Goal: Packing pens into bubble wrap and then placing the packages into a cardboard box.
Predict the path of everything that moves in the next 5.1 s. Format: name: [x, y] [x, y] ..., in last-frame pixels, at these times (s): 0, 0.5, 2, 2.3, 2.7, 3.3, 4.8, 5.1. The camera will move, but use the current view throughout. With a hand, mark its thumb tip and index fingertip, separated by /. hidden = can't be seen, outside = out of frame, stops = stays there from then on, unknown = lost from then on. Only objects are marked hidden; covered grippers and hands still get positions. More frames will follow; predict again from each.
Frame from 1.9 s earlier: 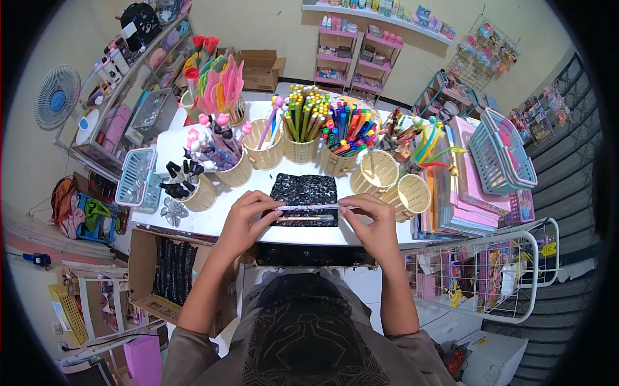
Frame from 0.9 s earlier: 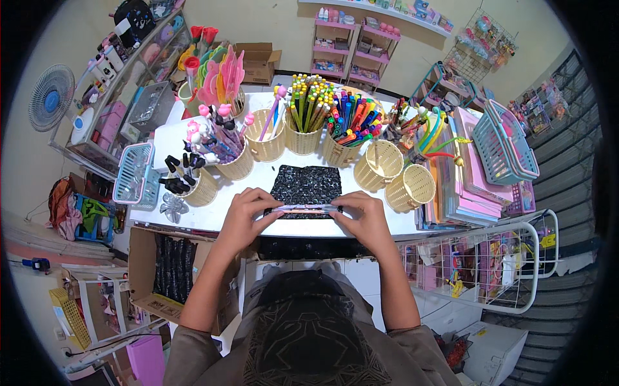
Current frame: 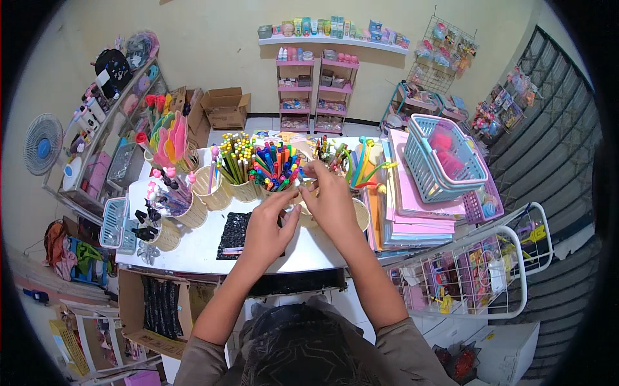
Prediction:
white and pale pink pen: [309, 187] [307, 181] [258, 246] [258, 246] hidden hidden [259, 247] [259, 247]
left hand: [298, 210]/[295, 192] [304, 209]/[299, 188] [241, 255]/[242, 247] [251, 256]/[250, 245] [309, 211]/[309, 196] [316, 165]/[314, 145] [315, 155]/[316, 138] [317, 158]/[318, 139]
right hand: [302, 187]/[307, 170] [307, 188]/[313, 170] [279, 249]/[279, 241] [277, 250]/[277, 240] [320, 204]/[323, 197] [323, 149]/[322, 143] [320, 143]/[324, 137] [326, 140]/[328, 128]

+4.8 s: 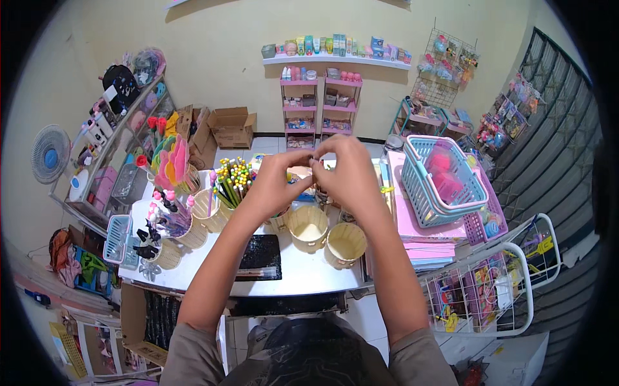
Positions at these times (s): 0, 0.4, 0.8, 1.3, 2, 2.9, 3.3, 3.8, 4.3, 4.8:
black pen: [315, 166] [309, 167] [264, 255] [264, 264] [255, 268] hidden hidden hidden hidden hidden
left hand: [311, 180]/[312, 163] [309, 186]/[311, 165] [257, 264]/[262, 250] [263, 272]/[265, 262] [246, 284]/[247, 268] [246, 281]/[250, 273] [245, 280]/[248, 274] [245, 281]/[248, 273] [250, 280]/[250, 271] [249, 283]/[250, 277]
right hand: [316, 168]/[320, 162] [314, 169]/[316, 157] [277, 259]/[279, 250] [283, 266]/[282, 259] [273, 280]/[273, 262] [270, 285]/[270, 272] stops

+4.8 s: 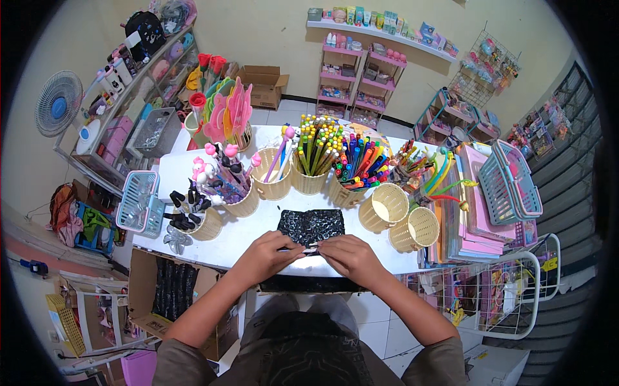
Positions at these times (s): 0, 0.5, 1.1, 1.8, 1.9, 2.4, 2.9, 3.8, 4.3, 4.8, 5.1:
left hand: [298, 259]/[302, 252] [298, 252]/[301, 246] [301, 245]/[302, 239] [300, 235]/[301, 230] [301, 234]/[301, 230] [301, 232]/[298, 226] [300, 247]/[294, 237] [299, 238]/[292, 232] stops
right hand: [325, 259]/[321, 249] [325, 256]/[321, 247] [324, 251]/[320, 241] [326, 245]/[322, 236] [328, 246]/[323, 237] [327, 244]/[322, 233] [327, 241]/[322, 232] [329, 237]/[333, 227] [329, 239]/[332, 225] [329, 236]/[326, 223] [326, 232]/[323, 217]

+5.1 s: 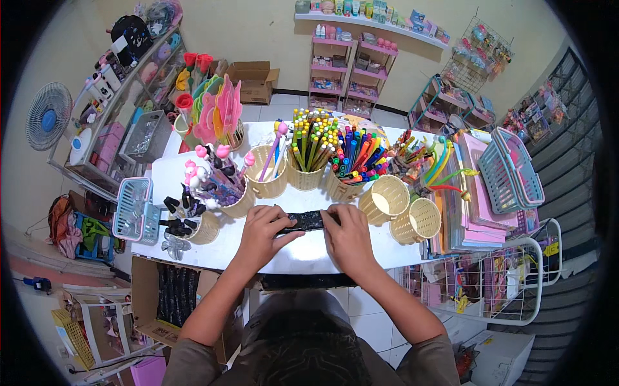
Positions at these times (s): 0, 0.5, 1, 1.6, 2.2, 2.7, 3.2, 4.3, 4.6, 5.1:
small black bubble wrap sheet: [307, 221] [306, 221] [307, 213] [268, 280] [227, 374] [231, 371] [234, 367] [220, 373] [196, 359] [176, 331]
piece of clear tape: hidden hidden hidden hidden hidden [226, 360] [229, 357] [225, 380] [196, 365] [172, 334]
left hand: [301, 236]/[291, 226] [299, 228]/[297, 222] [303, 223]/[300, 212] [263, 297]/[259, 279] [235, 380]/[232, 375] [233, 373]/[234, 369] [235, 369]/[234, 365] [226, 379]/[225, 372] [207, 364]/[199, 353] [185, 332]/[176, 321]
right hand: [327, 228]/[323, 213] [321, 231]/[315, 210] [322, 226]/[313, 205] [277, 282]/[265, 271] [215, 374]/[206, 364] [224, 362]/[224, 356] [227, 358]/[229, 357] [226, 380]/[223, 380] [202, 366]/[190, 361] [174, 333]/[169, 326]

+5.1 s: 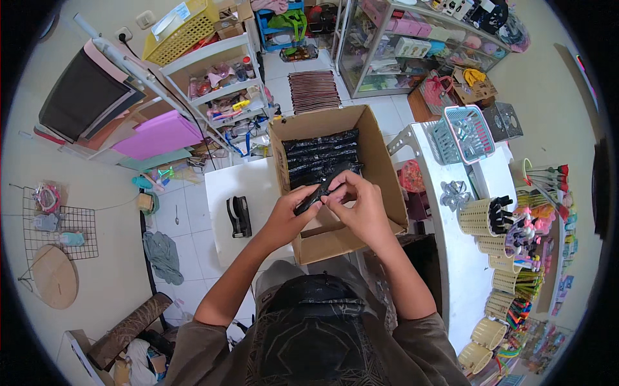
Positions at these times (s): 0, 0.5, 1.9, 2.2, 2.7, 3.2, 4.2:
small black bubble wrap sheet: [318, 194] [334, 183] [325, 179] stops
left hand: [319, 205]/[323, 186] [330, 196]/[333, 182] [309, 173]/[302, 175] [307, 174]/[296, 179] [305, 174]/[284, 179] [318, 174]/[301, 178] [374, 299]/[391, 289]
right hand: [325, 199]/[333, 190] [337, 191]/[351, 185] [334, 166]/[343, 164] [330, 167]/[340, 171] [328, 166]/[337, 172] [343, 170]/[342, 171] [376, 314]/[395, 308]

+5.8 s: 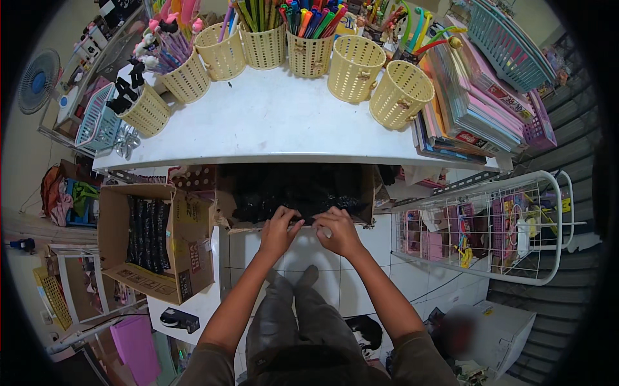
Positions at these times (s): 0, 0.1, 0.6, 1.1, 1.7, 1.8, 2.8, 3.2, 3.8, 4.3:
large black bubble wrap sheet: hidden [305, 209] [302, 208] [306, 204] [293, 204] [291, 203] [255, 114] [247, 111] [259, 113] [254, 115]
left hand: [301, 222]/[297, 214] [301, 224]/[297, 219] [304, 223]/[299, 221] [299, 201]/[282, 189] [287, 210]/[272, 190] [283, 209]/[271, 189] [256, 136]/[258, 109] [252, 145]/[249, 134] [247, 132]/[249, 119] [241, 150]/[242, 115]
right hand: [318, 230]/[312, 224] [316, 222]/[314, 211] [320, 201]/[321, 193] [319, 199]/[320, 193] [321, 196]/[316, 189] [322, 192]/[318, 185] [292, 125]/[289, 115] [303, 146]/[275, 131] [283, 142]/[284, 120] [284, 146]/[270, 110]

